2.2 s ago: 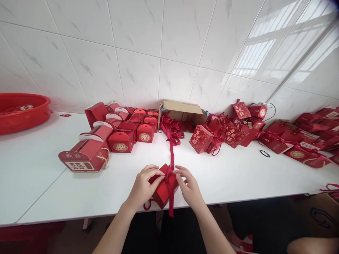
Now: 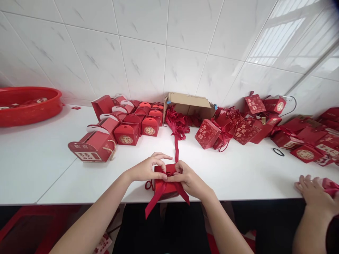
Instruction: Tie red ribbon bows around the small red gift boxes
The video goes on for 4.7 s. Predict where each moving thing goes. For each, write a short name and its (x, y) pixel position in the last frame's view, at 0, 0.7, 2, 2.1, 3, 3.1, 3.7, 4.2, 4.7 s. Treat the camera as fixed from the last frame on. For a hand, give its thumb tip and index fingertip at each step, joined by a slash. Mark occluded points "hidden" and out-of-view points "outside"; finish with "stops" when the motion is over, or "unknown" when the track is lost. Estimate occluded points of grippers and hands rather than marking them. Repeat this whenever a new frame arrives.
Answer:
red hexagonal gift box with cord loop: (167, 183) (166, 185) (167, 185) (167, 185) (167, 185) (167, 185) (167, 186) (167, 188) (205, 192)
red satin ribbon bow: (166, 178) (165, 180) (167, 175) (167, 175) (168, 176) (168, 176) (168, 176) (165, 179) (207, 180)
left hand: (167, 178)/(163, 176) (170, 170)/(161, 176) (170, 175)/(162, 176) (171, 176)/(164, 174) (170, 176)/(165, 174) (170, 176)/(165, 175) (170, 176)/(167, 175) (155, 163)/(164, 173) (151, 182)/(156, 175)
right hand: (174, 177)/(163, 180) (173, 179)/(162, 181) (181, 169)/(179, 170) (181, 170)/(180, 167) (180, 170)/(182, 174) (181, 170)/(183, 174) (181, 169)/(183, 173) (173, 207)/(176, 161) (211, 212)/(214, 168)

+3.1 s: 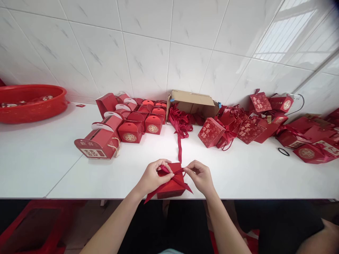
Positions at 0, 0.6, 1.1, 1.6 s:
red hexagonal gift box with cord loop: (171, 183) (171, 183) (170, 185) (209, 190)
red satin ribbon bow: (172, 174) (172, 174) (168, 177) (211, 179)
left hand: (174, 174)/(169, 172) (174, 174)/(170, 173) (159, 161)/(168, 170) (155, 180)/(160, 172)
right hand: (185, 168)/(186, 172) (185, 167)/(187, 171) (177, 204)/(180, 159) (215, 210)/(218, 167)

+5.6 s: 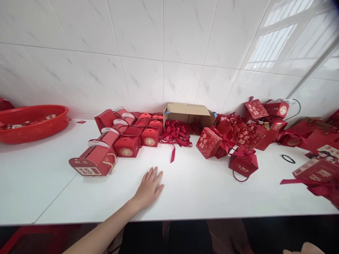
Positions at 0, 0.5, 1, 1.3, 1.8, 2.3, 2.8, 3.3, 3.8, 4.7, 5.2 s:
red gift box with tan rope handles: (93, 162) (88, 166) (133, 198) (166, 187) (168, 185) (168, 186) (168, 189) (169, 189) (168, 189) (169, 190) (164, 197)
long red satin ribbon: hidden hidden hidden (188, 204) (188, 204) (187, 204) (186, 206) (184, 201) (184, 200) (190, 210) (177, 196)
left hand: (162, 180)/(162, 170) (100, 170)/(61, 163) (124, 208)/(120, 179) (150, 190)/(150, 173) (164, 182)/(170, 178) (164, 184)/(170, 178) (164, 189)/(170, 183) (164, 189)/(169, 183) (165, 188)/(170, 182) (171, 187)/(174, 190) (168, 167)/(169, 168)

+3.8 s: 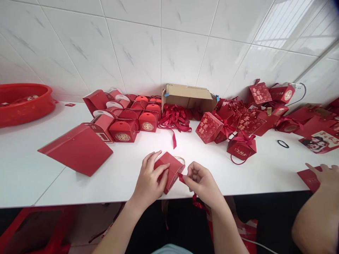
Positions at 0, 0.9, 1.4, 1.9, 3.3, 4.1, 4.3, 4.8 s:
red gift box with tan rope handles: (169, 171) (170, 172) (165, 180) (166, 174) (164, 177) (168, 180) stops
long red satin ribbon: (185, 182) (191, 190) (180, 178) (215, 202) (178, 178) (179, 176) (184, 181) (167, 165)
left hand: (165, 170)/(170, 165) (171, 170)/(175, 172) (169, 150)/(170, 151) (161, 160)/(159, 155) (164, 160)/(160, 158) (163, 166)/(160, 163) (160, 170)/(160, 165) (155, 161)/(155, 166)
right hand: (183, 176)/(191, 178) (182, 171)/(189, 174) (180, 157)/(178, 159) outside/(313, 196) (171, 165)/(174, 168) (169, 162)/(169, 168) stops

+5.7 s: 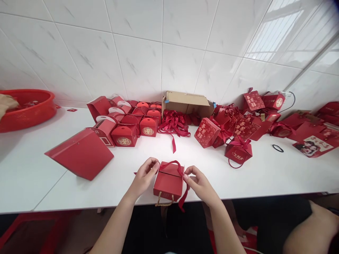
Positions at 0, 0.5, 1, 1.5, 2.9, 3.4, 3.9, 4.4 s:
long red satin ribbon: (176, 166) (170, 172) (171, 173) (170, 176) (169, 177) (169, 176) (170, 176) (168, 173)
left hand: (158, 162)/(159, 167) (155, 167)/(147, 177) (156, 169)/(145, 176) (153, 173)/(140, 178) (151, 174)/(139, 181) (154, 174)/(143, 181) (155, 175)/(147, 180) (152, 194)/(155, 190)
right hand: (184, 175)/(185, 177) (188, 174)/(193, 182) (185, 175)/(191, 183) (183, 176)/(189, 183) (185, 173)/(193, 178) (184, 175)/(191, 180) (183, 176)/(187, 180) (191, 186)/(186, 195)

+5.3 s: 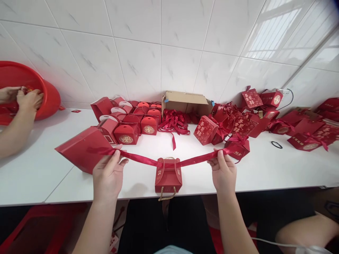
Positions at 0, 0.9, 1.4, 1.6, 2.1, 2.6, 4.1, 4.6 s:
long red satin ribbon: (168, 163) (173, 163) (174, 137) (172, 140) (168, 144) (171, 153) (170, 169) (169, 170)
left hand: (120, 150)/(119, 147) (154, 127)/(154, 123) (174, 139)/(163, 133) (174, 142)/(162, 135) (164, 137)/(160, 134) (144, 146)/(137, 143) (165, 168)/(159, 163) (165, 172)/(155, 175)
right hand: (219, 152)/(215, 149) (193, 126)/(191, 130) (181, 131)/(176, 127) (176, 144)/(169, 137) (181, 143)/(167, 143) (206, 152)/(202, 149) (177, 172)/(175, 156) (181, 165)/(188, 174)

